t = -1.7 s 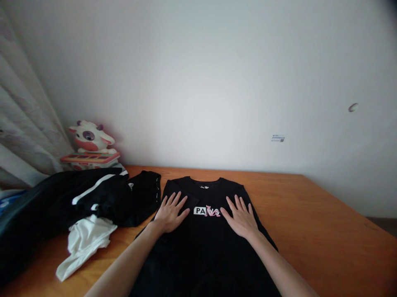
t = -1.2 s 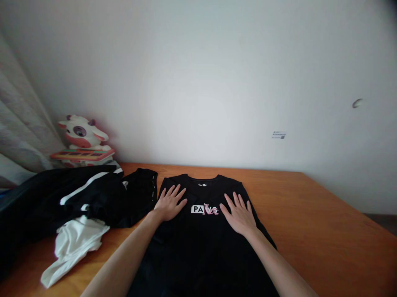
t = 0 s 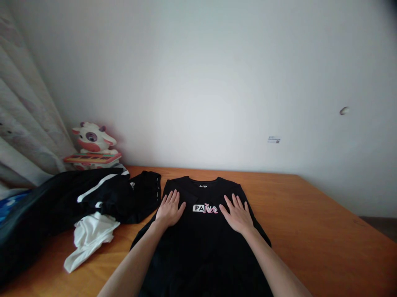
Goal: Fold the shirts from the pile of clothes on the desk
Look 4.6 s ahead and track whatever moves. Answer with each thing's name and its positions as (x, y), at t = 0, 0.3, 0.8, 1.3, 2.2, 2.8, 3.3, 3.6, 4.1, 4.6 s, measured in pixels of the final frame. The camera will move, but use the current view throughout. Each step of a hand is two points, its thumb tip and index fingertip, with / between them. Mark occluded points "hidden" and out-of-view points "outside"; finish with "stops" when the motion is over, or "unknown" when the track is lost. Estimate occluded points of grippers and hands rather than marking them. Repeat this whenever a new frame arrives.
black T-shirt with pink and white print: (203, 239) (205, 239) (205, 239) (203, 241) (203, 239) (204, 233) (204, 228) stops
left hand: (183, 202)/(179, 193) (171, 197)/(167, 198) (177, 195)/(172, 199) (180, 196)/(177, 204) (181, 191)/(178, 198) (183, 185)/(180, 192) (184, 183)/(181, 189) (186, 183)/(181, 188) (193, 186)/(183, 181) (194, 190)/(192, 184)

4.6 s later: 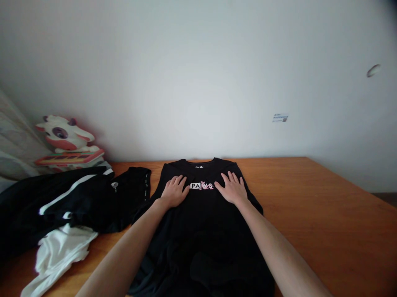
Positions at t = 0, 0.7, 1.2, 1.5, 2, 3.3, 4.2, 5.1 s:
black T-shirt with pink and white print: (202, 228) (201, 231) (200, 233) (200, 232) (197, 233) (193, 241) (198, 240) (198, 240)
left hand: (187, 185)/(186, 178) (187, 196)/(180, 184) (183, 198)/(186, 196) (182, 217)/(188, 211) (169, 231)/(177, 232) (164, 264)/(162, 264) (113, 249)/(107, 261) (97, 275)/(102, 243)
right hand: (216, 182)/(223, 174) (222, 185)/(222, 185) (214, 200)/(220, 188) (215, 202)/(220, 189) (221, 210)/(219, 211) (227, 267)/(223, 251) (279, 235)/(279, 238) (321, 254)/(312, 241)

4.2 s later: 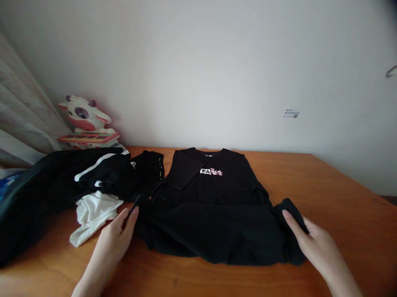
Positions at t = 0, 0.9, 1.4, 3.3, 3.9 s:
black T-shirt with pink and white print: (212, 210) (216, 207) (216, 219) (218, 236) (216, 230)
left hand: (141, 211)/(135, 220) (136, 223)/(134, 204) (137, 233)/(132, 212) (133, 226)/(127, 235) (179, 218)/(181, 197)
right hand: (282, 211)/(281, 216) (318, 223)/(310, 217) (317, 231)/(304, 233) unknown

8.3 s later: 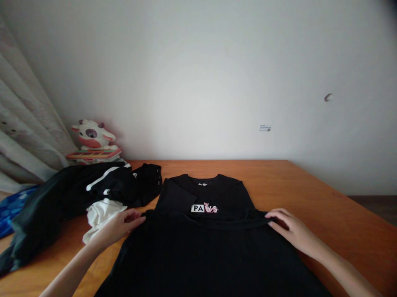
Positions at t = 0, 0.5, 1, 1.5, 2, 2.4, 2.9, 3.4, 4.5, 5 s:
black T-shirt with pink and white print: (206, 243) (206, 238) (206, 233) (206, 228) (207, 229) (206, 229) (208, 219) (206, 220) (206, 206) (205, 225)
left hand: (147, 218)/(140, 223) (144, 206)/(138, 205) (140, 210)/(137, 208) (138, 207)/(137, 208) (134, 207)/(137, 205) (144, 202)/(131, 214) (158, 169)/(153, 176) (160, 175)/(158, 178) (136, 213)/(132, 218) (118, 241)/(116, 238)
right hand: (270, 221)/(267, 219) (271, 213)/(275, 215) (271, 215)/(272, 209) (279, 213)/(281, 216) (281, 213)/(280, 214) (275, 213)/(273, 211) (259, 177)/(259, 178) (253, 178)/(255, 181) (286, 222)/(285, 227) (305, 255)/(305, 251)

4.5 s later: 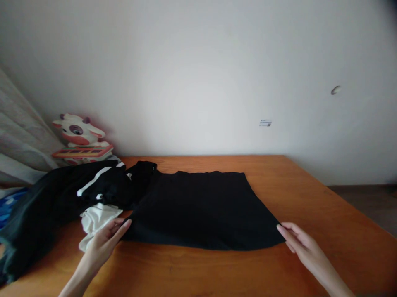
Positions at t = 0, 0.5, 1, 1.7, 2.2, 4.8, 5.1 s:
black T-shirt with pink and white print: (202, 211) (201, 229) stops
left hand: (130, 223)/(127, 225) (113, 253)/(112, 246) (159, 251)/(164, 235) (192, 244)/(196, 222) (187, 244)/(187, 220) (205, 229)/(204, 208) (193, 226)/(190, 204)
right hand: (280, 228)/(278, 229) (294, 256)/(293, 249) unknown

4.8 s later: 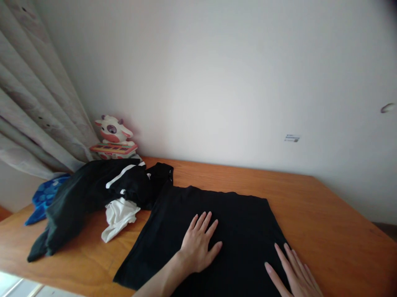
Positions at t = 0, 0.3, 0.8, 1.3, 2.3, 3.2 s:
left hand: (220, 245)/(219, 220) (206, 237)/(205, 214) (206, 237)/(205, 214) (197, 230)/(196, 211) (178, 219)/(171, 205) (251, 249)/(242, 223)
right hand: (280, 280)/(265, 265) (277, 276)/(270, 261) (201, 262)/(211, 222) (211, 254)/(216, 223) (253, 246)/(261, 226) (266, 256)/(271, 234)

